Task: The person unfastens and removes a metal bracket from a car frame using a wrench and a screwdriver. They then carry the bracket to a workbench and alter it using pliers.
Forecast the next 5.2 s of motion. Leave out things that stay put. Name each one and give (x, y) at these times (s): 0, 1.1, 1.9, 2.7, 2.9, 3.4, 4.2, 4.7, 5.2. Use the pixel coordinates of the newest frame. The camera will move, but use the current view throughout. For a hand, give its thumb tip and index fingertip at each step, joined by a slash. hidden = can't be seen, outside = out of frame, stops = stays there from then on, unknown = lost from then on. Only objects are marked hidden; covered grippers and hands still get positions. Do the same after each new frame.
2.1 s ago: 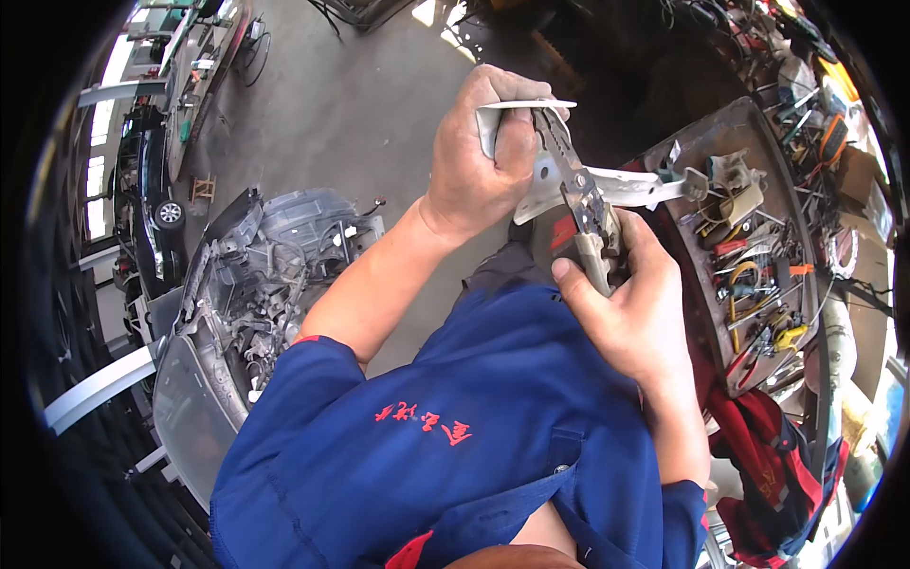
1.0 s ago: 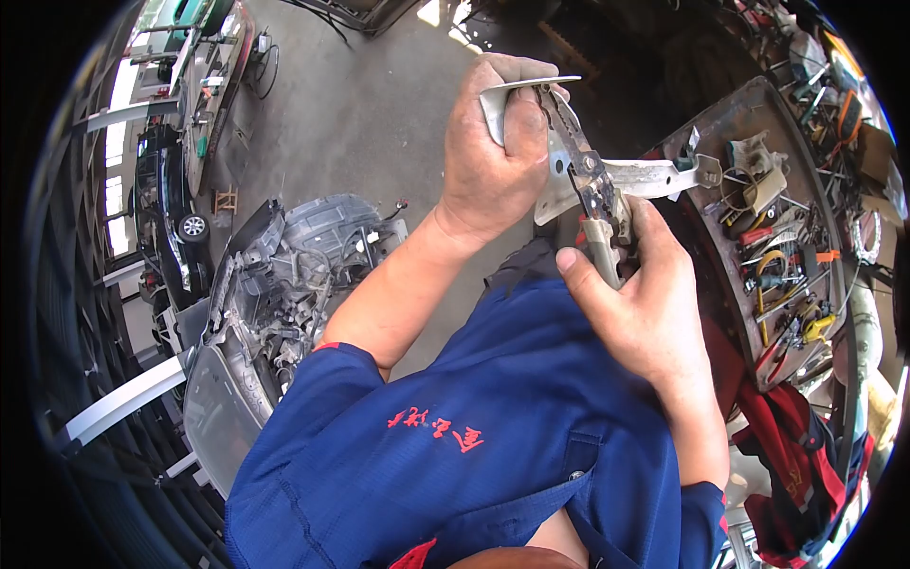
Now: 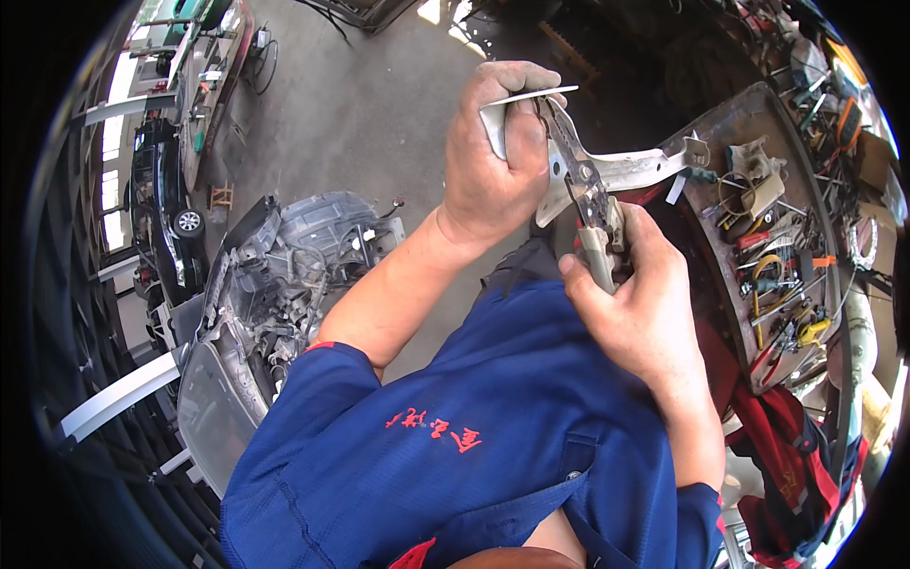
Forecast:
silver metal bracket: (560, 182) (606, 167) (568, 196) (567, 195) (568, 194) (573, 183) (553, 188) (556, 189) (555, 200)
gray-handled pliers: (589, 193) (604, 207) (612, 206) (609, 203) (610, 206) (603, 208) (597, 195) (625, 206) (671, 169)
left hand: (525, 97)/(543, 82) (532, 128)/(558, 81) (561, 124)/(567, 97) (550, 124)/(565, 99) (553, 126)/(565, 101) (549, 134)/(568, 102) (557, 118)/(552, 98) (550, 105)/(558, 94) (553, 134)/(577, 113)
right hand: (578, 260)/(602, 231) (586, 270)/(599, 228) (595, 273)/(611, 239) (595, 273)/(612, 253) (595, 272)/(612, 254) (590, 270)/(606, 254) (595, 258)/(618, 245) (623, 265)/(662, 215) (727, 251)/(734, 134)

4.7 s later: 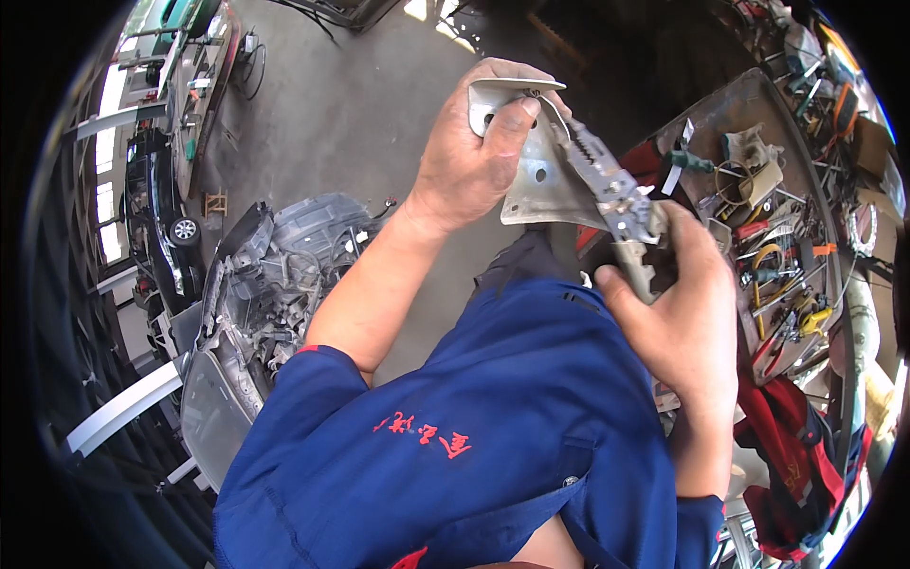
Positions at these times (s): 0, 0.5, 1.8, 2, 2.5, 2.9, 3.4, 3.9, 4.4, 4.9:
silver metal bracket: (547, 188) (547, 199) (529, 128) (528, 128) (494, 203) (500, 204) (523, 192) (525, 198) (523, 196) (522, 190)
gray-handled pliers: (621, 203) (670, 163) (636, 143) (636, 142) (654, 201) (630, 196) (596, 191) (610, 177) (608, 173) (608, 170)
left hand: (537, 98)/(546, 86) (542, 129)/(567, 105) (521, 135)/(539, 110) (522, 132)/(542, 101) (502, 115)/(531, 95) (511, 122)/(550, 95) (513, 129)/(548, 95) (516, 120)/(565, 89) (523, 118)/(574, 85) (523, 114)/(572, 84)
right hand: (621, 266)/(662, 212) (731, 249)/(738, 125) (699, 215)/(684, 102) (696, 215)/(683, 102) (669, 298)/(669, 213) (639, 286)/(658, 207) (608, 261)/(648, 184) (630, 244)/(666, 159) (625, 239)/(660, 156) (623, 238)/(659, 156)

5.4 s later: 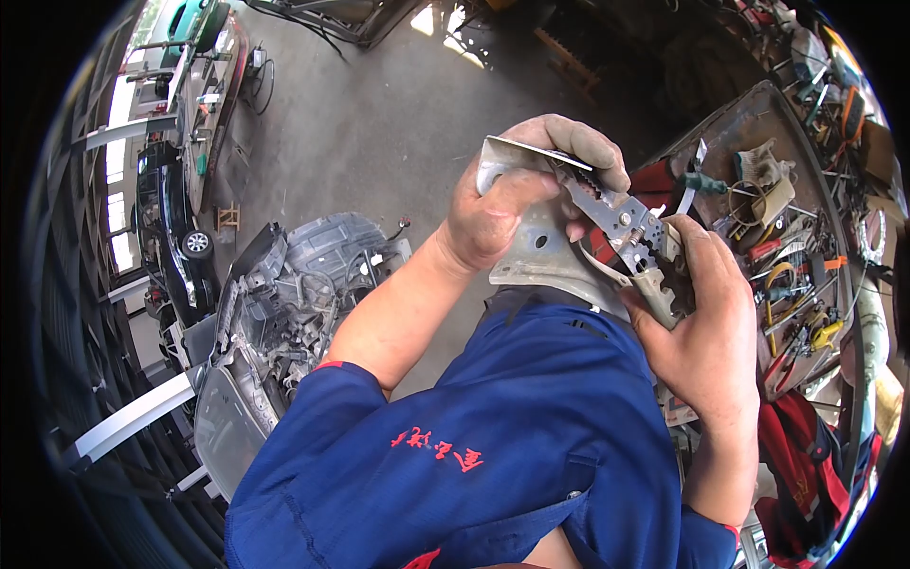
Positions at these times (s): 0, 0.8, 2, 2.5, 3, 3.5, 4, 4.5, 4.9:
silver metal bracket: (547, 255) (549, 248) (548, 238) (543, 236) (552, 242) (565, 250) (557, 259) (571, 259) (617, 271)
gray-handled pliers: (630, 228) (631, 226) (632, 224) (632, 218) (637, 218) (648, 248) (643, 266) (668, 275) (742, 241)
left hand: (556, 178)/(598, 153) (559, 180)/(602, 159) (561, 167)/(601, 156) (551, 161)/(596, 151) (562, 169)/(602, 143) (549, 159)/(563, 135) (541, 163)/(547, 143) (552, 161)/(561, 107) (630, 207)/(604, 177)
right hand: (648, 288)/(677, 219) (648, 299)/(676, 221) (659, 292)/(666, 229) (669, 284)/(669, 216) (668, 284)/(682, 208) (662, 320)/(691, 242) (655, 344)/(686, 256) (656, 356)/(688, 279) (687, 361)/(711, 257)

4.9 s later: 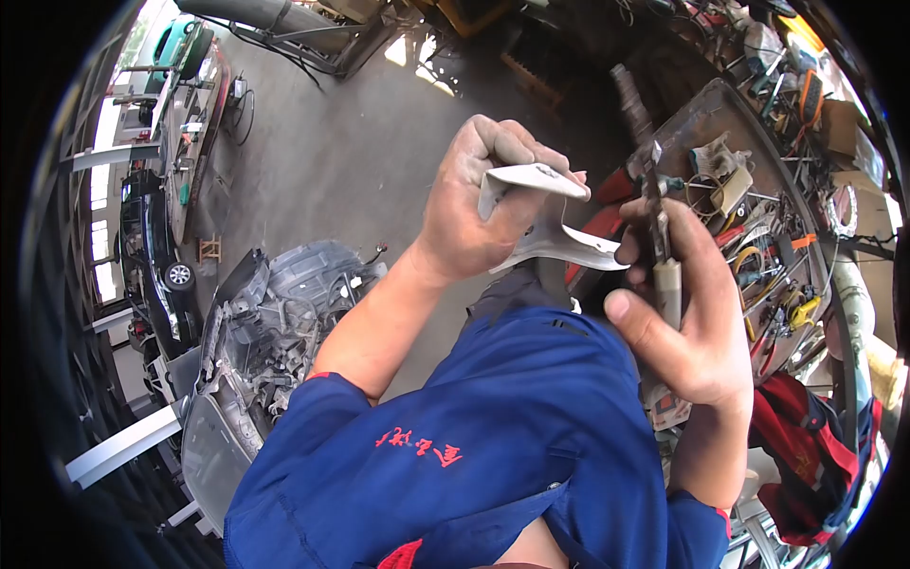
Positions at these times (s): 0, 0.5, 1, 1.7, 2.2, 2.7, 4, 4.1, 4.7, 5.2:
silver metal bracket: (547, 235) (589, 253) (626, 251) (595, 318) (602, 283) (524, 235) (467, 202) stops
gray-handled pliers: (654, 192) (672, 276) (732, 299) (728, 185) (681, 154) (640, 217) (591, 175) stops
left hand: (551, 181)/(527, 160) (588, 221)/(582, 187) (605, 144)/(620, 132) (568, 141)/(606, 147) (555, 129)/(590, 145) (555, 109)/(583, 151) (555, 82)/(553, 140) (559, 82)/(554, 140) (558, 89)/(553, 148) (549, 91)/(545, 149)
right hand: (620, 302)/(633, 214) (681, 352)/(696, 262) (716, 373)/(745, 285) (744, 237)/(743, 165) (708, 194)/(697, 123) (676, 280)/(654, 264) (614, 219)/(586, 211) (613, 219)/(585, 213) (617, 218)/(586, 215) (615, 217)/(578, 211)

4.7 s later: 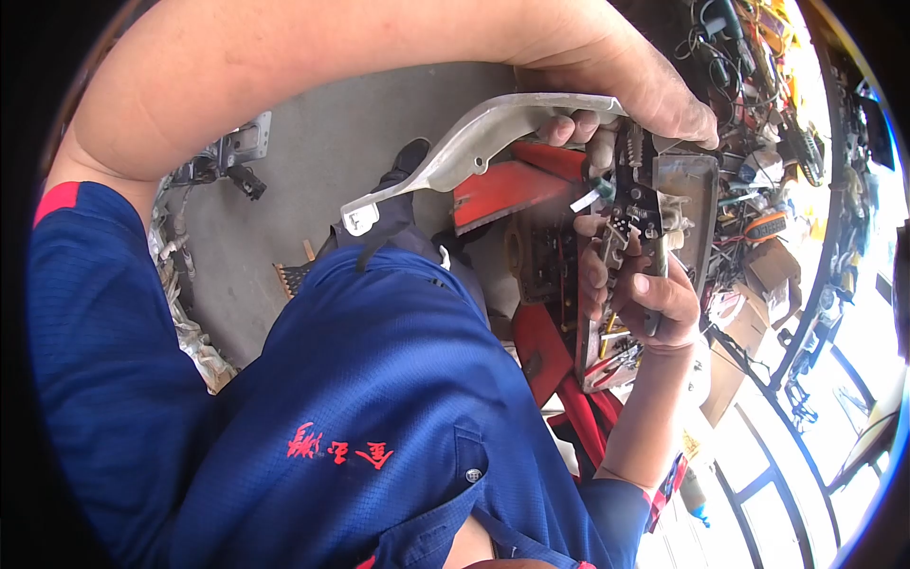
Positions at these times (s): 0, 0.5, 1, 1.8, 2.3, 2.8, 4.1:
gray-handled pliers: (636, 208) (633, 204) (634, 199) (632, 199) (630, 202) (626, 203) (618, 214)
left hand: (703, 133)/(635, 162) (696, 126)/(628, 156) (698, 130)/(628, 157) (694, 124)/(622, 154) (690, 130)/(616, 157) (685, 124)/(610, 151) (703, 133)/(629, 150)
right hand: (646, 281)/(585, 225) (644, 278)/(580, 216) (648, 271)/(580, 216) (650, 269)/(574, 212) (648, 274)/(575, 216) (643, 276)/(574, 229) (632, 289)/(560, 235)

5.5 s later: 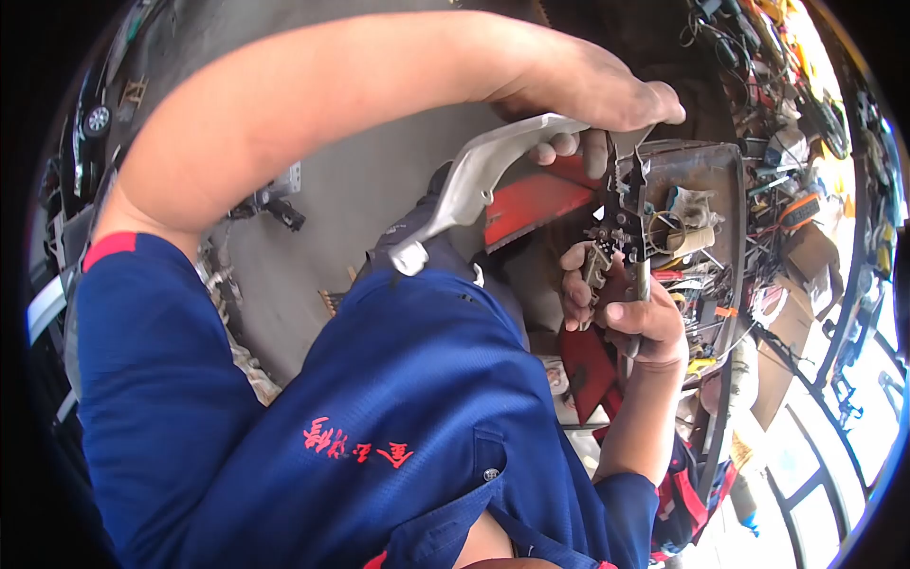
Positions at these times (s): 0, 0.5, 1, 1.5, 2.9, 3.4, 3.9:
silver metal bracket: (481, 168) (569, 160) (601, 230) (649, 145) (727, 348) (749, 331) (751, 318)
gray-handled pliers: (623, 230) (722, 213) (722, 145) (732, 184) (713, 345) (727, 324) (727, 310)
left hand: (688, 120)/(617, 155) (645, 18)/(672, 88) (648, 108)/(657, 130) (634, 142)/(685, 136) (773, 309)/(787, 296) (786, 281)/(803, 273) (783, 264)/(796, 260)
right hand: (616, 316)/(574, 257) (684, 232)/(725, 206) (671, 162)/(701, 144) (664, 161)/(712, 159) (686, 380)/(699, 344) (703, 355)/(711, 322) (703, 346)/(712, 307)

